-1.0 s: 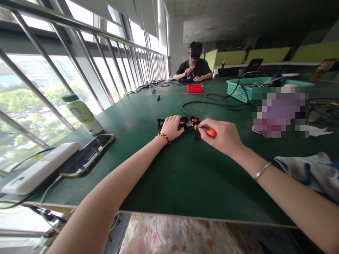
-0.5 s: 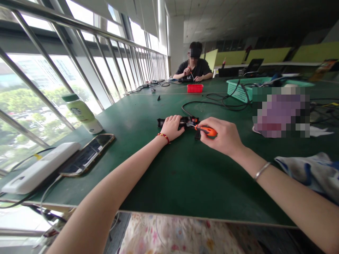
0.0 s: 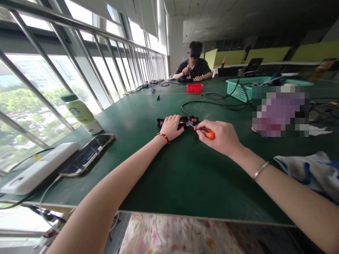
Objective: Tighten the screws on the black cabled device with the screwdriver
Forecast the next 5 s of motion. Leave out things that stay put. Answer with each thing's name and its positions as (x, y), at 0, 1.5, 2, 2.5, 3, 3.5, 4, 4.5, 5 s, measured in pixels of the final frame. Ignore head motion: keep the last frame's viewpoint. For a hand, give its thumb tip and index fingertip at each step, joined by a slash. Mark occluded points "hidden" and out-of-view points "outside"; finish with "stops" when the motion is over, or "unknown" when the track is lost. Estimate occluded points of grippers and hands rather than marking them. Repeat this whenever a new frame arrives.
orange-handled screwdriver: (202, 130) (207, 129) (208, 128) (209, 128) (209, 127) (208, 127) (208, 127) (210, 124) (208, 115)
right hand: (199, 133)/(199, 131) (204, 129)/(204, 131) (206, 127)/(205, 129) (207, 125)/(207, 129) (207, 126)/(207, 129) (207, 126)/(206, 129) (207, 126)/(206, 129) (210, 120)/(207, 125) (208, 117)/(207, 111)

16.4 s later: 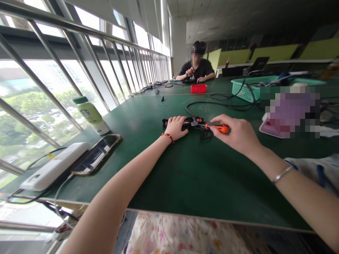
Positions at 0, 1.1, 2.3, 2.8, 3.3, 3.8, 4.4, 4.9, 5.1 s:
right hand: (213, 128)/(212, 123) (216, 127)/(211, 118) (212, 129)/(211, 123) (213, 129)/(211, 125) (213, 128)/(212, 122) (215, 125)/(215, 125) (217, 125)/(215, 117) (219, 125)/(216, 115) (217, 124)/(215, 122)

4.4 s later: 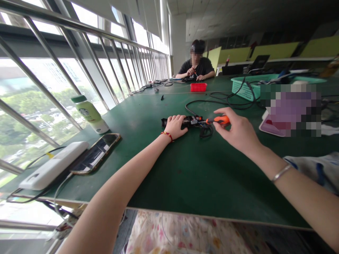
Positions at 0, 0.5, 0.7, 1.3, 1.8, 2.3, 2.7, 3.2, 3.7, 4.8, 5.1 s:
right hand: (216, 123)/(214, 115) (219, 124)/(216, 114) (216, 123)/(215, 121) (216, 125)/(213, 120) (215, 125)/(213, 124) (216, 121)/(215, 119) (218, 126)/(214, 116) (217, 125)/(214, 115) (217, 125)/(213, 114) (214, 126)/(212, 119) (215, 126)/(212, 119)

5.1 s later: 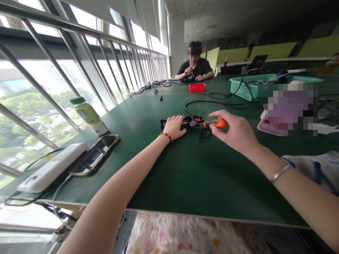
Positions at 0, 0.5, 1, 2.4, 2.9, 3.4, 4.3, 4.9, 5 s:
black cabled device: (181, 123) (181, 123) (181, 123) (181, 123) (181, 123) (181, 122) (179, 122) (141, 120) (135, 118)
orange-handled screwdriver: (212, 123) (213, 125) (214, 127) (213, 126) (213, 122) (213, 120) (208, 135) (203, 137) (203, 137)
left hand: (185, 129)/(185, 119) (185, 129)/(185, 120) (185, 128)/(185, 120) (185, 128)/(185, 119) (185, 128)/(185, 120) (185, 128)/(185, 120) (185, 125)/(184, 120) (147, 119)/(143, 116) (140, 117)/(137, 113)
right hand: (213, 126)/(210, 119) (212, 126)/(210, 117) (212, 127)/(210, 118) (211, 127)/(210, 120) (213, 126)/(211, 116) (215, 124)/(211, 114) (204, 142)/(202, 137) (203, 146)/(199, 143) (203, 146)/(200, 143)

